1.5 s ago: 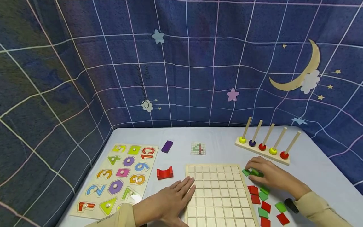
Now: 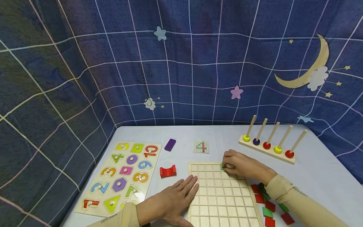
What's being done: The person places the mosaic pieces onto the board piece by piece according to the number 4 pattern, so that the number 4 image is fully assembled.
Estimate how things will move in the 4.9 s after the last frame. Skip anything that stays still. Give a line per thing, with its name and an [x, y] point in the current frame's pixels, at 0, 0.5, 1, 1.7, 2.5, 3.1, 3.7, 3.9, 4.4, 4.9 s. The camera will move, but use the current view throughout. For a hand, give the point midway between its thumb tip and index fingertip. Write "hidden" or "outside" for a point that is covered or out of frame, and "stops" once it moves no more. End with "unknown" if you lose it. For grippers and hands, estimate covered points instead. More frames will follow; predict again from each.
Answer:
green square mosaic tile: hidden hidden hidden [268, 176] [257, 169] [222, 170] [217, 174] stops
right hand: [221, 169] [222, 171] [234, 167] [261, 178] [249, 172] [216, 173] [215, 176] [217, 177] [238, 171] [252, 175]

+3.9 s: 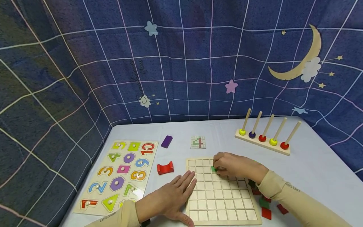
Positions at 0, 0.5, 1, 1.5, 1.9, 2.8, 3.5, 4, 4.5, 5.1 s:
bright green square mosaic tile: [256, 164] [256, 164] [257, 164] [245, 161] [222, 163] hidden [208, 177] stops
bright green square mosaic tile: [265, 181] [265, 181] [265, 181] [265, 181] [265, 181] [265, 181] hidden hidden [266, 181] [254, 175]
right hand: [213, 172] [235, 166] [248, 169] [237, 165] [217, 167] [205, 181] [209, 179] [238, 174] [258, 180] [246, 179]

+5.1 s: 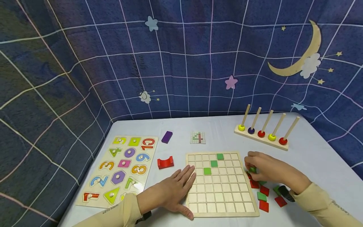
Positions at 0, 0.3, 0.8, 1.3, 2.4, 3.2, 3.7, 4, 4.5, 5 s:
bright green square mosaic tile: [252, 170] [231, 171] [203, 178] [200, 180] [200, 177] stops
pale green square mosaic tile: [262, 180] [262, 180] [262, 180] [262, 180] [262, 180] [262, 180] [262, 180] [262, 180] [263, 178] [238, 185]
right hand: [245, 173] [224, 174] [199, 180] [196, 182] [207, 174] [262, 174] [270, 190] [259, 183] [257, 184] [234, 186]

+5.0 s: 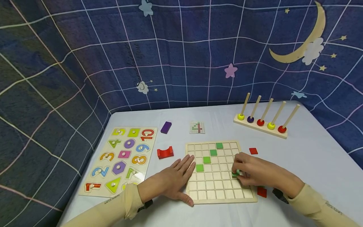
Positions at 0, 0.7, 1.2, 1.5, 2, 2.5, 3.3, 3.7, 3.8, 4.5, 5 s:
pale green square mosaic tile: [237, 175] [203, 176] stops
bright green square mosaic tile: [277, 177] [277, 177] [277, 177] [277, 177] [277, 177] [277, 177] [276, 175] [262, 169] [257, 170] [215, 173] [208, 174]
right hand: [233, 175] [202, 177] [202, 179] [203, 180] [218, 178] [263, 172] [270, 180] [256, 175] [252, 175] [215, 175] [209, 178]

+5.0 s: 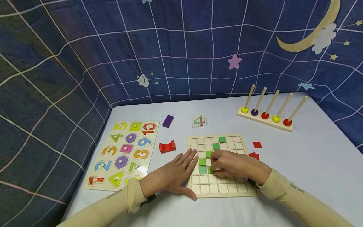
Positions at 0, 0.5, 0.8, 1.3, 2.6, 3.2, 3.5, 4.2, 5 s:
green square mosaic tile: hidden hidden hidden hidden [241, 168] [219, 170] stops
right hand: [212, 174] [213, 173] [220, 171] [245, 176] [236, 170] [218, 173] [219, 176] [228, 168] [250, 160]

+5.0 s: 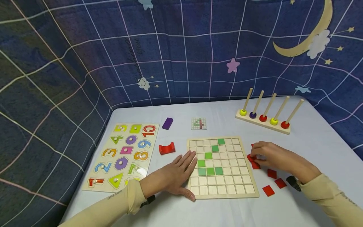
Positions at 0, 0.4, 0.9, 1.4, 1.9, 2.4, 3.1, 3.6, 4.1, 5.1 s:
red square mosaic tile: [252, 158] [249, 155] [226, 149] [221, 148] stops
red square mosaic tile: hidden hidden hidden hidden hidden hidden [255, 147] [253, 146] [235, 150] [222, 155]
right hand: [248, 161] [245, 158] [224, 151] [219, 150] [220, 151] [226, 149] [250, 150] [248, 150] [231, 152] [220, 157]

